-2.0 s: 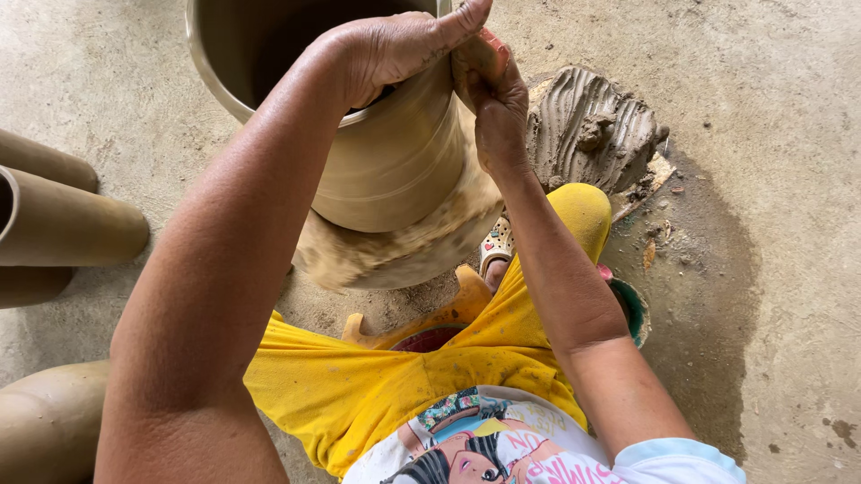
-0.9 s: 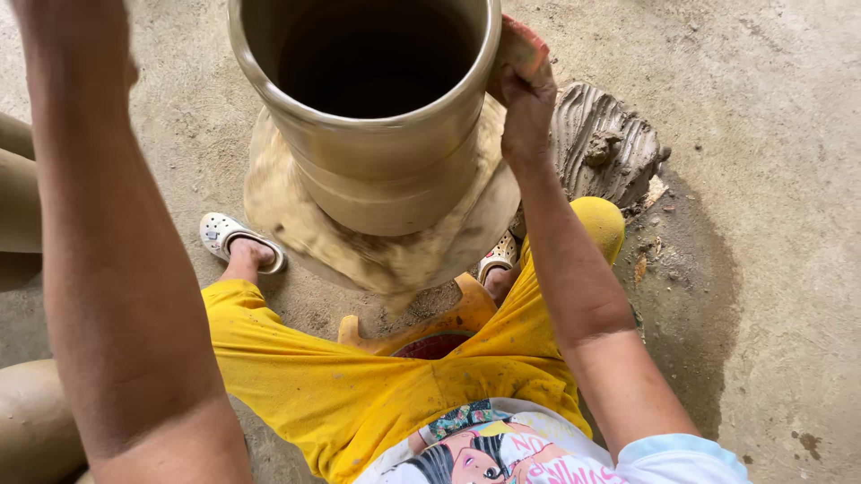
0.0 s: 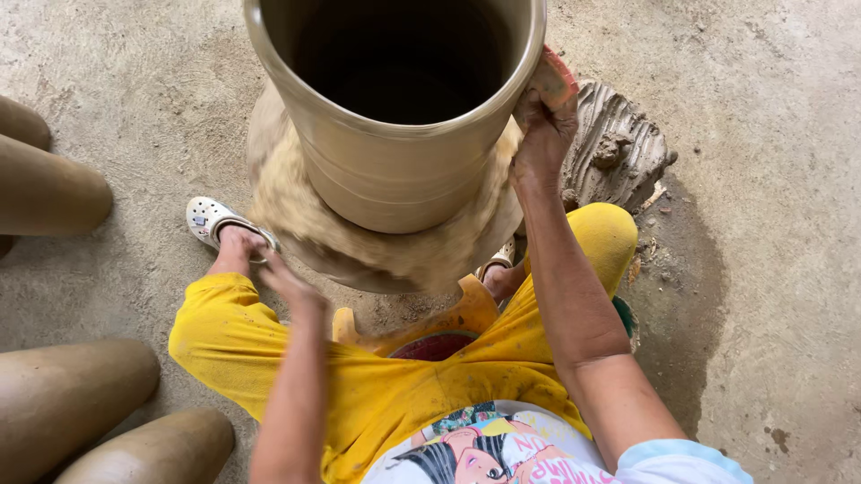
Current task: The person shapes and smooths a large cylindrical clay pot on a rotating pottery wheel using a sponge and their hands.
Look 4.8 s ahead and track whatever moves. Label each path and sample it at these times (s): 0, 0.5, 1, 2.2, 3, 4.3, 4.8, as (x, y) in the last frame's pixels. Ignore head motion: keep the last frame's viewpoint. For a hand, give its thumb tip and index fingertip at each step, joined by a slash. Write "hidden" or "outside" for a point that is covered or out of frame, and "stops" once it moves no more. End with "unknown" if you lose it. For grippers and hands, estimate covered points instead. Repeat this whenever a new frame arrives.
left hand: (269, 253)/(284, 247) (469, 310)/(468, 300) outside/(520, 9) (595, 19)/(523, 57) (588, 25)/(523, 63) (472, 6)/(439, 17) (250, 178)/(202, 204)
right hand: (528, 93)/(537, 72) (534, 96)/(549, 65) (535, 101)/(557, 58) (528, 103)/(552, 62) (532, 105)/(553, 68) (524, 131)/(539, 97) (520, 140)/(537, 110)

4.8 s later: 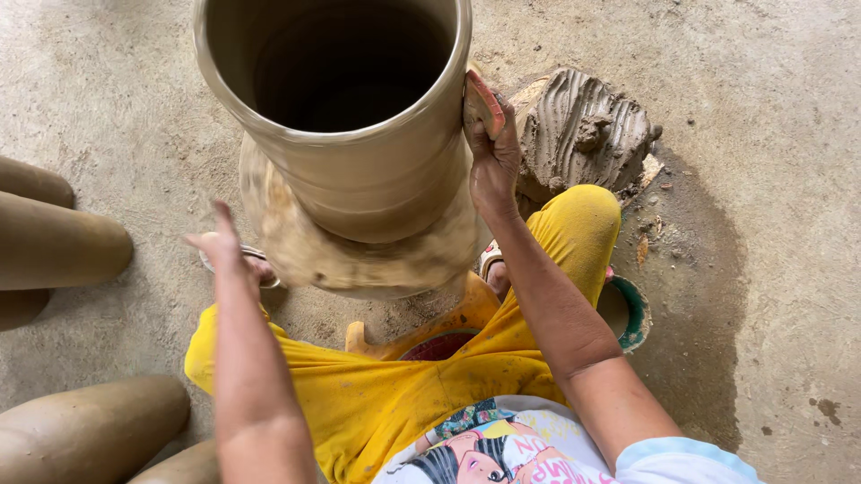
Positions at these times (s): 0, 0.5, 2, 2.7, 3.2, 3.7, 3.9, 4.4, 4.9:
left hand: (229, 195)/(189, 226) (454, 319)/(448, 301) (434, 316)/(431, 300) (434, 315)/(431, 300) (433, 324)/(434, 304) (311, 150)/(266, 100) (124, 43)/(171, 23) (143, 12)/outside (143, 5)/outside
right hand: (475, 122)/(486, 89) (482, 115)/(493, 78) (480, 98)/(489, 58) (482, 96)/(493, 55) (485, 98)/(492, 57) (482, 107)/(493, 63) (478, 106)/(482, 66) (483, 105)/(490, 68) (485, 101)/(492, 61)

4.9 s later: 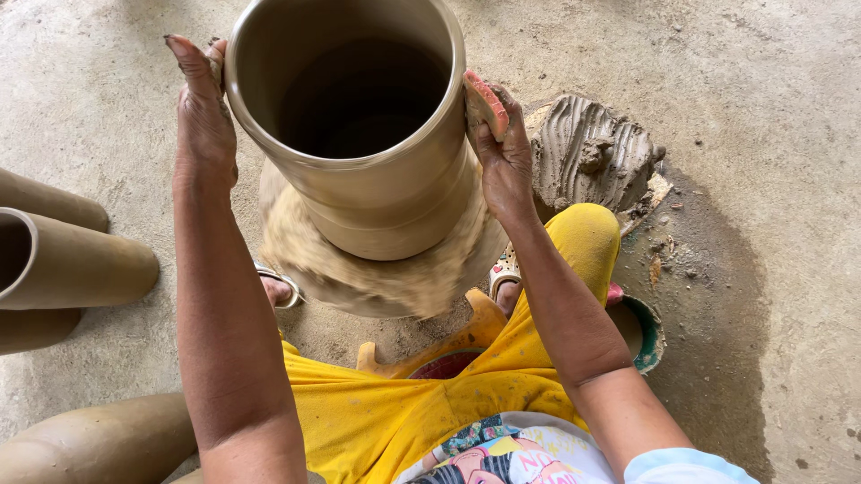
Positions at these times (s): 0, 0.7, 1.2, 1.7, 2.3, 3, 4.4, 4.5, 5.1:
left hand: (173, 54)/(226, 45) (173, 57)/(234, 47) (174, 64)/(223, 57) (167, 65)/(221, 52) (178, 72)/(217, 71) (178, 82)/(224, 74) (193, 84)/(230, 81) (193, 84)/(226, 80) (184, 85)/(231, 78)

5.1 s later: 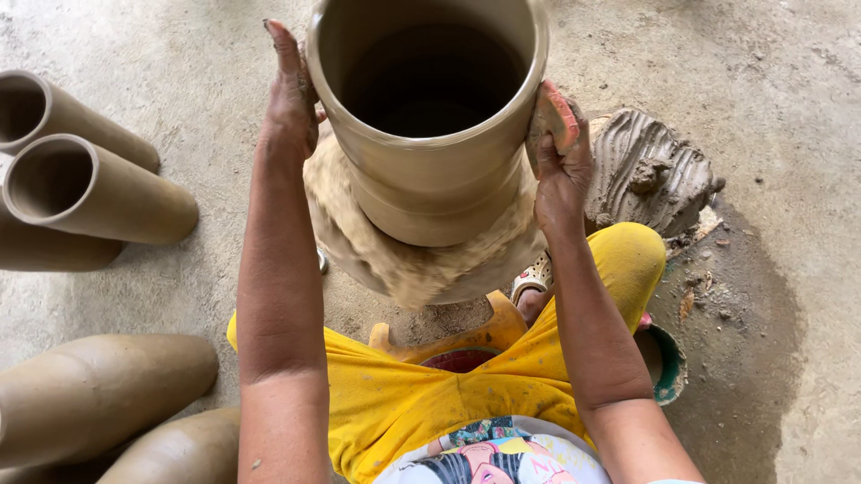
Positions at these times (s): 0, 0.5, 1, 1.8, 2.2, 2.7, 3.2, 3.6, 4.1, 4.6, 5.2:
left hand: (271, 41)/(309, 45) (273, 44)/(313, 47) (271, 45)/(313, 52) (269, 54)/(307, 48) (274, 63)/(308, 52) (281, 60)/(318, 51) (276, 59)/(305, 61) (275, 65)/(302, 60) (279, 68)/(302, 63) (264, 62)/(307, 51) (261, 9)/outside

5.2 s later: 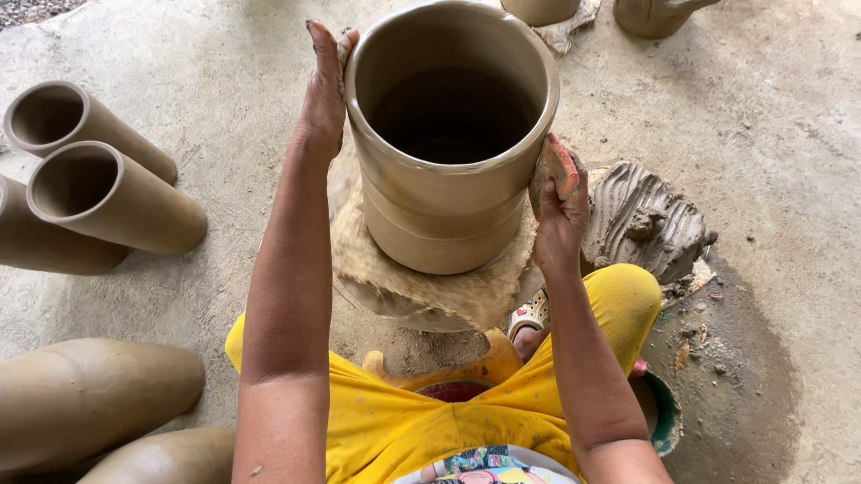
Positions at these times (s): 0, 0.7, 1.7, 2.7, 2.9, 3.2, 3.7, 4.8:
left hand: (316, 45)/(350, 40) (315, 41)/(348, 41) (307, 42)/(349, 49) (312, 50)/(331, 56) (314, 51)/(340, 57) (313, 51)/(343, 55) (306, 47)/(348, 55) (400, 289)/(381, 311)

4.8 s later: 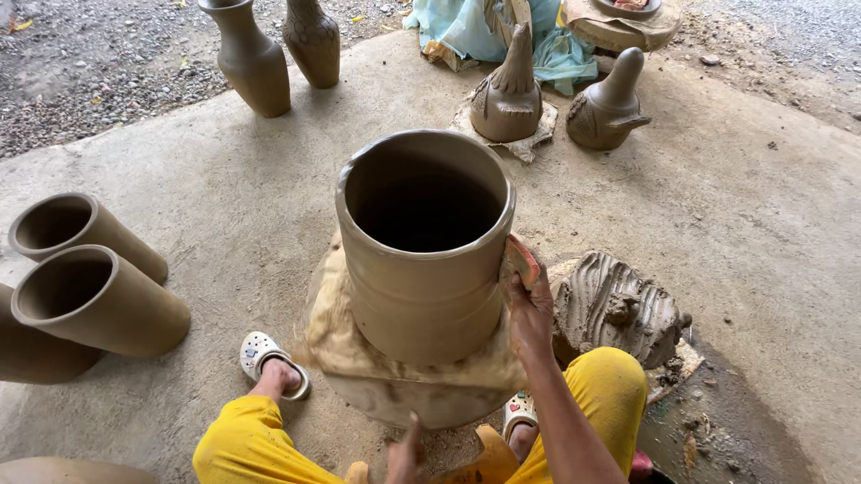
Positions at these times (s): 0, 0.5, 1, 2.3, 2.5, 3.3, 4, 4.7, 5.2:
left hand: (382, 391)/(363, 416) (396, 410)/(398, 423) (303, 256)/(330, 222) (319, 242)/(333, 206) (317, 240)/(333, 206) (313, 240)/(331, 208) (306, 221)/(328, 188) stops
right hand: (515, 280)/(521, 261) (518, 282)/(521, 247) (516, 275)/(525, 248) (517, 269)/(531, 244) (516, 271)/(528, 245) (517, 273)/(527, 249) stops

